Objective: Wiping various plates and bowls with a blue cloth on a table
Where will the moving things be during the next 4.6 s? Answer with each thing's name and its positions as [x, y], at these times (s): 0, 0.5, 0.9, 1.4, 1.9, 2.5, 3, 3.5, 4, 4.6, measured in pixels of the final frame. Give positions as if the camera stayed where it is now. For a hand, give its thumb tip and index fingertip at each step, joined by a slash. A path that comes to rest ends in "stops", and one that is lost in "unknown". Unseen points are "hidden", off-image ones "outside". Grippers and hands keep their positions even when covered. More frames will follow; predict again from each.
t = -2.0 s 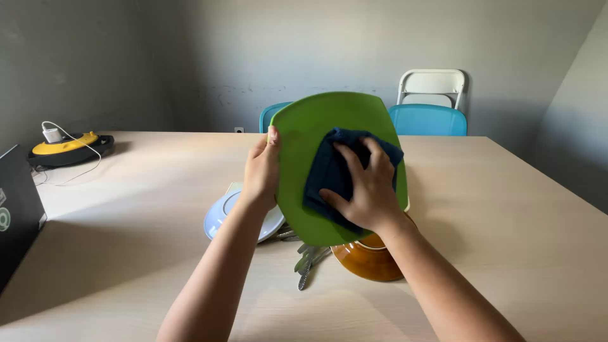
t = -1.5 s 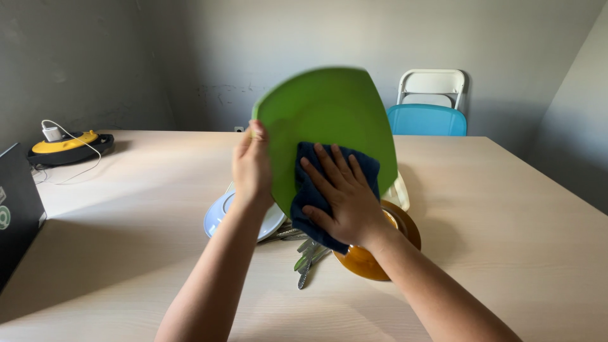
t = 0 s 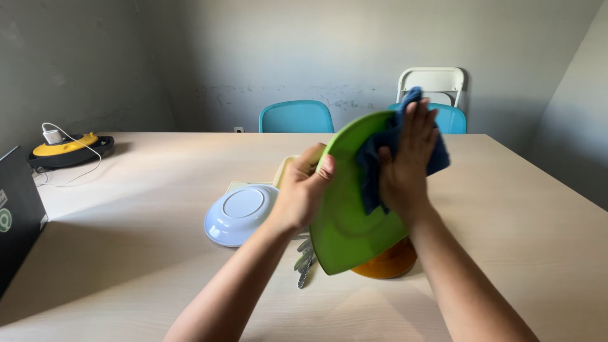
green square plate: [361, 193] [369, 186] [329, 140] [356, 159] [367, 192] [313, 136] [358, 165] [354, 162] [359, 169] [334, 141]
blue cloth: [401, 150] [363, 170] [385, 156] [337, 197] [415, 148] [320, 205] [405, 154] [325, 213] [391, 167] [324, 203]
left hand: [333, 160]/[342, 165] [331, 157]/[341, 163] [266, 140]/[287, 137] [313, 143]/[325, 147] [358, 174]/[357, 169] [257, 133]/[275, 130] [313, 167]/[323, 158] [317, 151]/[325, 150] [321, 169]/[326, 159] [250, 109]/[273, 129]
right hand: [379, 146]/[412, 105] [337, 183]/[354, 138] [372, 150]/[387, 115] [308, 213]/[313, 165] [402, 151]/[433, 113] [304, 233]/[294, 190] [392, 148]/[418, 111] [302, 241]/[305, 191] [369, 179]/[384, 140] [291, 222]/[281, 191]

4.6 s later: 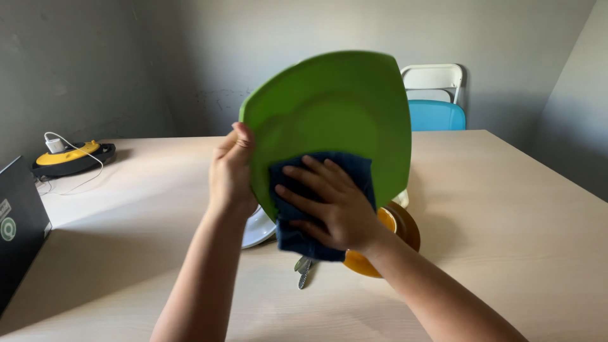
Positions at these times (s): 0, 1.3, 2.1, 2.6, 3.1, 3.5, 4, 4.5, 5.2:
green square plate: [328, 141] [331, 177] [332, 172] [299, 129] [359, 187] [352, 181] [285, 118] [312, 134] [363, 123]
blue cloth: [321, 202] [388, 159] [369, 152] [331, 186] [380, 151] [361, 160] [363, 158] [390, 153] [442, 141]
left hand: [243, 111]/[267, 131] [274, 126]/[297, 125] [268, 120]/[293, 135] [219, 116]/[249, 116] [310, 145]/[322, 162] [299, 140]/[314, 152] [186, 111]/[219, 121] [237, 119]/[238, 119] [336, 187]/[355, 180]
right hand: [289, 222]/[277, 191] [376, 147]/[383, 136] [344, 160]/[344, 127] [315, 195]/[304, 175] [365, 151]/[369, 127] [345, 162]/[346, 132] [344, 172]/[336, 151] [391, 129]/[410, 98] [449, 116]/[464, 87]

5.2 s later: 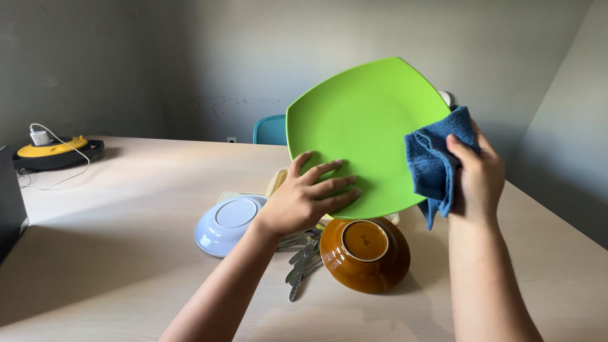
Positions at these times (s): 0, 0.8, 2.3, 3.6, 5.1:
green square plate: [369, 139] [354, 169] [347, 189] [339, 172] [359, 206]
blue cloth: [441, 161] [336, 187] [382, 160] [369, 175] [359, 183]
left hand: [339, 198]/[358, 192] [293, 145]/[309, 155] [306, 153]/[322, 164] [298, 147]/[316, 150] [308, 149]/[324, 162]
right hand: [449, 139]/[463, 114] [318, 209]/[308, 176] [359, 176]/[367, 132] [360, 167]/[371, 131] [331, 183]/[321, 160]

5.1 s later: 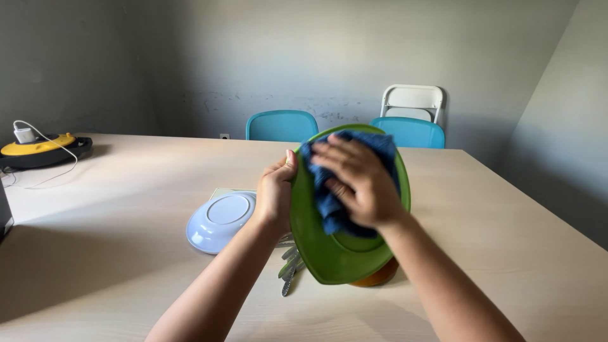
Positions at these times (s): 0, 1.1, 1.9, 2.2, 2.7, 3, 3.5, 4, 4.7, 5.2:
green square plate: [350, 204] [330, 178] [314, 164] [300, 145] [314, 164] [334, 194] [295, 146] [299, 141] [320, 164] [304, 109]
blue cloth: [350, 181] [334, 162] [313, 164] [335, 185] [373, 120] [327, 147] [353, 150] [309, 154] [297, 187] [384, 174]
left hand: [297, 146]/[314, 160] [297, 158]/[311, 156] [249, 123]/[272, 130] [220, 126]/[245, 128] [253, 135]/[270, 145] [274, 139]/[290, 154] [221, 127]/[248, 130] [230, 131]/[252, 134] [246, 131]/[270, 141] [198, 117]/[225, 117]
right hand: [321, 181]/[311, 158] [330, 123]/[357, 99] [292, 217]/[275, 187] [319, 228]/[311, 204] [348, 146]/[365, 103] [297, 193]/[300, 154] [343, 172]/[348, 143] [286, 193]/[286, 143] [279, 228]/[265, 190] [361, 197]/[368, 167]

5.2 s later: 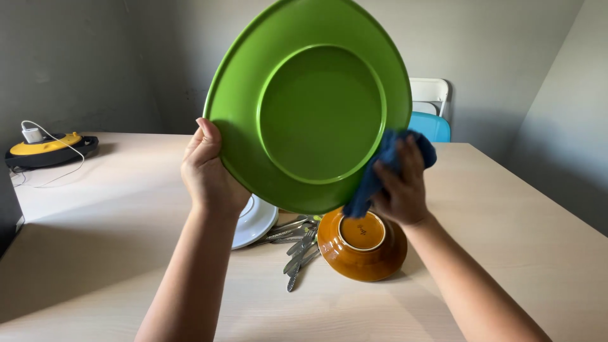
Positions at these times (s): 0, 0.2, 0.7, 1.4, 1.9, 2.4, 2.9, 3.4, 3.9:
green square plate: [309, 105] [311, 115] [317, 127] [307, 133] [343, 183] [291, 138] [272, 144] [360, 171] [279, 168]
blue cloth: [389, 169] [398, 152] [372, 158] [342, 192] [336, 183] [370, 183] [441, 146] [488, 142] [471, 151]
left hand: [202, 114]/[229, 114] [208, 117]/[227, 119] [282, 133]/[265, 134] [252, 149]/[257, 145] [289, 173]/[296, 170] [231, 152]/[234, 145] [219, 165]/[221, 162] [307, 176]/[335, 157] [256, 174]/[283, 159]
right hand: [366, 193]/[373, 162] [399, 157]/[412, 112] [386, 127]/[404, 102] [329, 198]/[312, 174] [309, 183]/[303, 144] [373, 208]/[339, 192] [448, 122]/[455, 125] [503, 116]/[505, 116] [482, 125]/[486, 126]

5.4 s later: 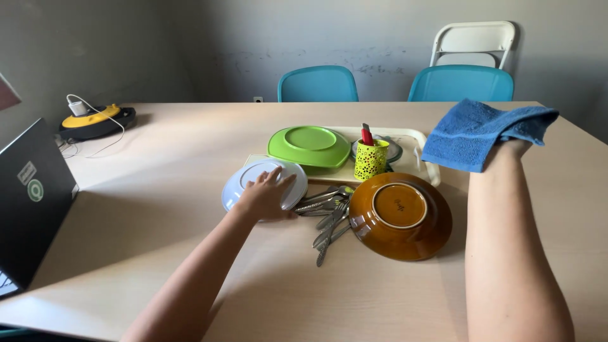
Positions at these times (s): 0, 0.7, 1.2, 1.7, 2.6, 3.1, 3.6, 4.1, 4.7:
blue cloth: [480, 133] [471, 133] [465, 127] [363, 142] [329, 169] [377, 135] [341, 156] [347, 164] [390, 153]
pale blue shallow bowl: [263, 187] [257, 194] [239, 139] [365, 142] [316, 128] [348, 169] [294, 117] [337, 163] [307, 139]
left hand: [298, 217]/[295, 175] [287, 217]/[288, 188] [222, 159]/[226, 126] [312, 106]/[316, 99] [260, 95]/[269, 94] [313, 119]/[325, 112] [228, 86]/[245, 88] [297, 111]/[309, 114] [239, 94]/[248, 87]
right hand: [512, 77]/[508, 52] [460, 172]/[478, 140] [434, 113]/[483, 49] [333, 183]/[327, 135] [301, 219]/[288, 164] [337, 170]/[346, 112] [312, 208]/[302, 150] [308, 222]/[303, 149] [366, 190]/[356, 168]

